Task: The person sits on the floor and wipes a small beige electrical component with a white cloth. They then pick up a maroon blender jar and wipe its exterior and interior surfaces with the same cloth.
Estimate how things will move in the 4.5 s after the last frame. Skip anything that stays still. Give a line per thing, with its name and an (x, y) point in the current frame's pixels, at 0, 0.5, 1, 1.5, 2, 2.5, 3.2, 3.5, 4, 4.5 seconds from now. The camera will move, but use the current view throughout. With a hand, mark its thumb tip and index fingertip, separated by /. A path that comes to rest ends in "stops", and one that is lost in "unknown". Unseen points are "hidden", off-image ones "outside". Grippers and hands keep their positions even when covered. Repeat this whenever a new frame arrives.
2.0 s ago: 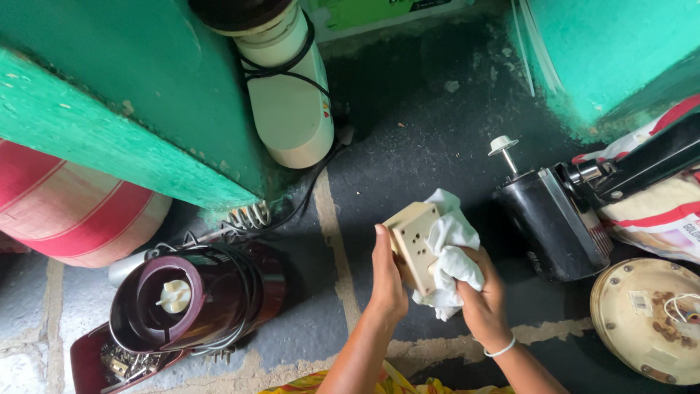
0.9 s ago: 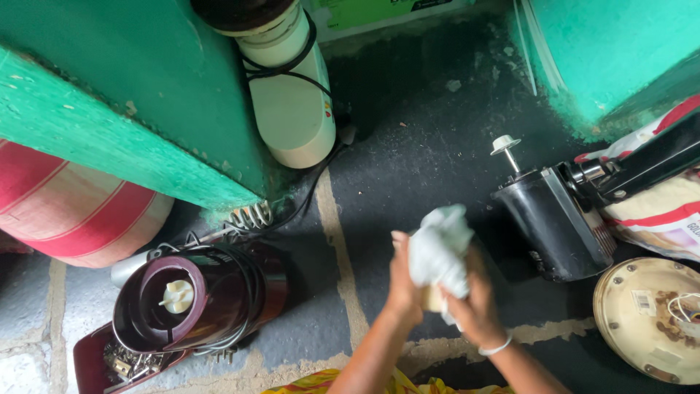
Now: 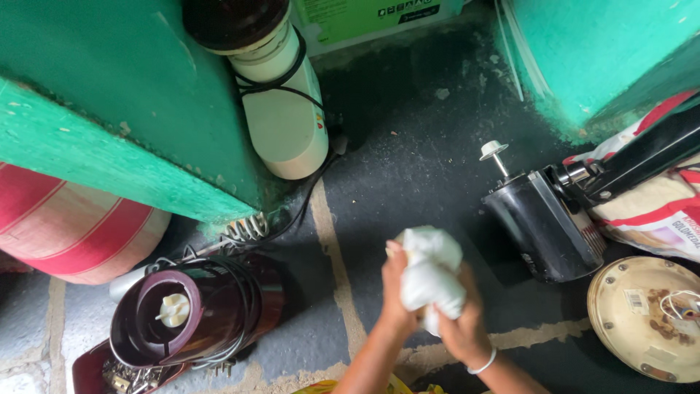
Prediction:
beige electrical switch and socket box: (421, 290) (446, 275) (463, 288) (475, 292) (368, 245) (418, 283) (664, 277) (651, 274) hidden hidden
white cloth: (433, 274) (453, 249) (468, 254) (472, 246) (411, 280) (456, 306) stops
maroon blender base with wrapped cord: (195, 310) (195, 310) (195, 310) (195, 310) (195, 310) (195, 310) (195, 310) (195, 310) (195, 310) (218, 310)
left hand: (394, 246)/(428, 249) (471, 297)/(438, 251) (474, 317)/(450, 269) (483, 328)/(460, 267) (338, 240)/(372, 223) (364, 241)/(423, 227) (392, 238)/(368, 212) (379, 243)/(347, 215) (146, 288)/(95, 301) (156, 301)/(126, 299)
right hand: (434, 295)/(439, 262) (454, 273)/(455, 243) (471, 263)/(465, 246) (486, 257)/(473, 249) (420, 297)/(417, 277) (450, 303)/(439, 257) (640, 269)/(645, 273) (631, 284)/(683, 291) (450, 289)/(456, 269) (290, 275)/(295, 274)

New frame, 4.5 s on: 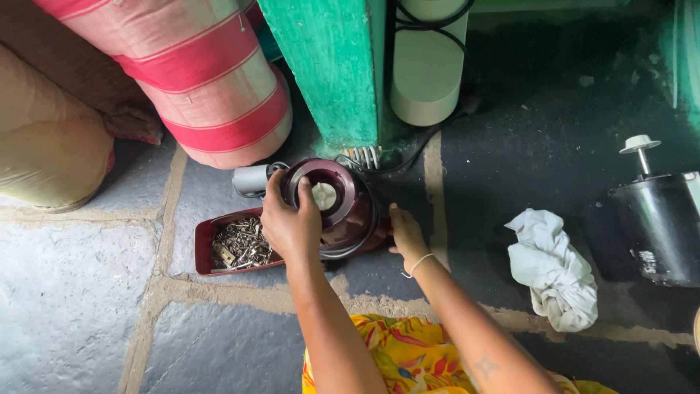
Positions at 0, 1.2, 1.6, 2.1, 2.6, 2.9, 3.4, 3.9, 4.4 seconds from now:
white cloth: (552, 269) (552, 269) (580, 260) (567, 181) (546, 170) (585, 187) (597, 220) (589, 219) (608, 220)
maroon blender base with wrapped cord: (337, 210) (550, 199) (528, 207) (525, 211) (522, 211) (530, 205) (521, 201) (538, 199) (549, 182)
left hand: (305, 180)/(279, 170) (514, 162)/(499, 148) (448, 158)/(479, 157) (470, 174)/(502, 166) (484, 178)/(496, 171) (485, 178)/(502, 163) (490, 167)/(508, 160) (494, 161)/(512, 151) (559, 222)/(526, 186)
right hand: (393, 205)/(389, 209) (591, 246)/(581, 234) (584, 257)/(600, 234) (546, 184)/(539, 158) (536, 203)/(519, 178) (551, 186)/(579, 160) (592, 194)/(603, 170) (606, 257)/(587, 229) (632, 210)/(649, 196)

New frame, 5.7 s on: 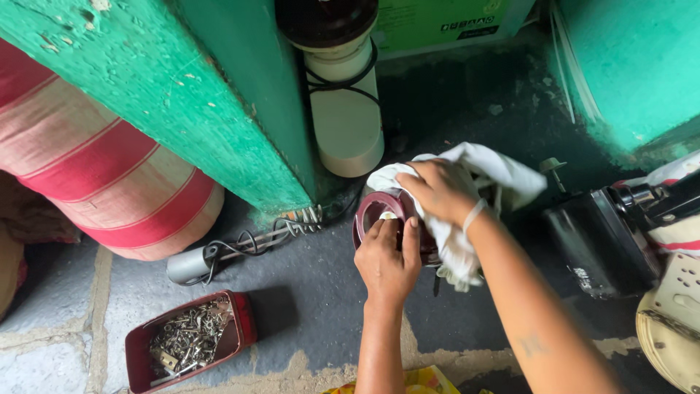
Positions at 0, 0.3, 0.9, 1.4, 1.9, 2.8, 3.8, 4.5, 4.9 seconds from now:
white cloth: (465, 202) (444, 207) (500, 251) (475, 231) (503, 284) (494, 216) (511, 238) (484, 213) (484, 209)
maroon blender base with wrapped cord: (405, 224) (406, 228) (424, 224) (423, 222) (432, 225) (427, 228) (431, 225) (427, 227) (423, 228)
left hand: (411, 218)/(399, 233) (394, 217)/(391, 226) (408, 211)/(386, 234) (402, 212)/(385, 232) (397, 213)/(382, 232) (415, 218)/(389, 230) (411, 213)/(387, 230) (413, 213)/(390, 225) (410, 211)/(386, 230)
right hand: (400, 173)/(406, 170) (410, 208)/(419, 190) (479, 254)/(481, 226) (435, 164)/(436, 169) (497, 319)/(478, 303) (451, 170)/(449, 163) (506, 216)/(512, 194) (448, 199)/(444, 178) (449, 203)/(447, 181)

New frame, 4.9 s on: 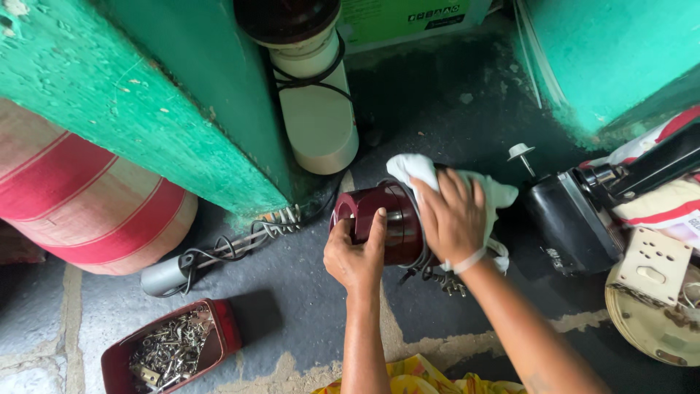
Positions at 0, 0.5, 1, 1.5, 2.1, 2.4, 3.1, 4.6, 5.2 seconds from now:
white cloth: (454, 202) (459, 256) (450, 199) (441, 261) (428, 218) (450, 245) (463, 227) (463, 229) (480, 292)
maroon blender base with wrapped cord: (396, 225) (404, 224) (387, 229) (417, 217) (415, 230) (417, 218) (414, 231) (412, 225) (418, 233)
left hand: (381, 209)/(360, 229) (379, 211)/(356, 225) (354, 212)/(359, 236) (345, 214)/(363, 230) (333, 216)/(363, 232) (337, 212)/(367, 238) (370, 213)/(364, 231) (359, 215)/(361, 235) (366, 213)/(337, 219)
right hand: (420, 198)/(416, 176) (486, 265)/(474, 235) (355, 182)/(359, 184) (388, 287)/(385, 257) (362, 240)/(356, 217) (416, 290)/(405, 279) (426, 192)/(426, 177) (477, 181)/(472, 168) (533, 286)/(522, 298)

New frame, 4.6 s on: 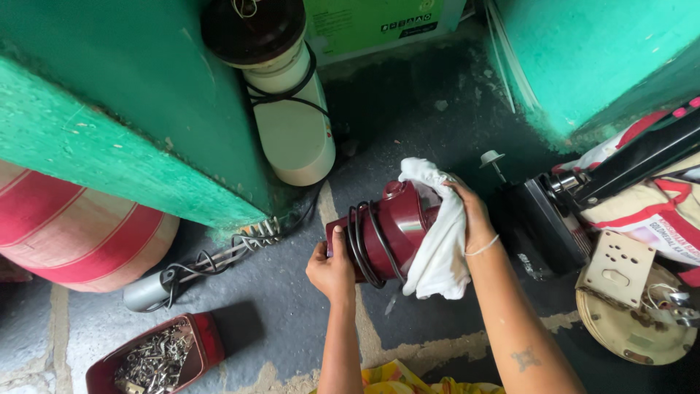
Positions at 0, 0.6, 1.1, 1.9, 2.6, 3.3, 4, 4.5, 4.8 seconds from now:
white cloth: (441, 235) (462, 295) (459, 275) (506, 292) (453, 230) (470, 297) (437, 206) (435, 215) (435, 198)
left hand: (336, 228)/(340, 247) (340, 227)/(315, 233) (456, 232)/(417, 192) (444, 222)/(410, 193) (441, 239)/(417, 207) (449, 252)/(420, 216) (448, 265)/(420, 229) (447, 262)/(413, 232) (451, 256)/(418, 239)
right hand: (451, 189)/(447, 176) (512, 287)/(502, 299) (442, 290)/(457, 253) (509, 284)/(517, 263) (466, 236)/(456, 219) (470, 252)/(461, 248) (417, 184)/(413, 178) (425, 248)/(421, 230) (435, 178)/(427, 177)

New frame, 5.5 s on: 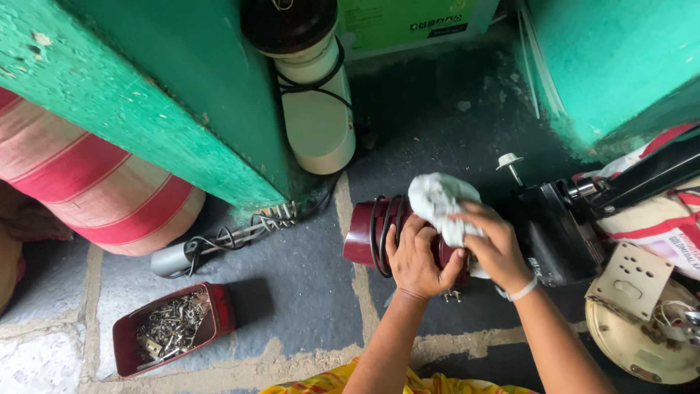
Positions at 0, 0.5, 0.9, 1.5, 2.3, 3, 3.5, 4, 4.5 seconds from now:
white cloth: (446, 210) (475, 232) (512, 300) (473, 273) (475, 284) (481, 275) (513, 251) (337, 230) (385, 206)
maroon blender base with wrapped cord: (407, 236) (413, 233) (412, 228) (412, 231) (417, 228) (389, 220) (402, 230) (402, 230) (414, 235)
left hand: (461, 251)/(432, 226) (463, 240)/(433, 221) (463, 231)/(434, 212) (463, 230)/(433, 210) (373, 250)/(354, 239) (400, 247)/(385, 219) (418, 293)/(386, 227) (339, 229)/(318, 199) (425, 193)/(426, 174)
right hand: (470, 235)/(455, 218) (472, 210)/(471, 207) (484, 268)/(489, 250) (473, 263)/(464, 246) (477, 248)/(478, 239) (480, 219)/(484, 230) (563, 227)/(539, 211) (487, 167)/(470, 157) (469, 174)/(459, 164)

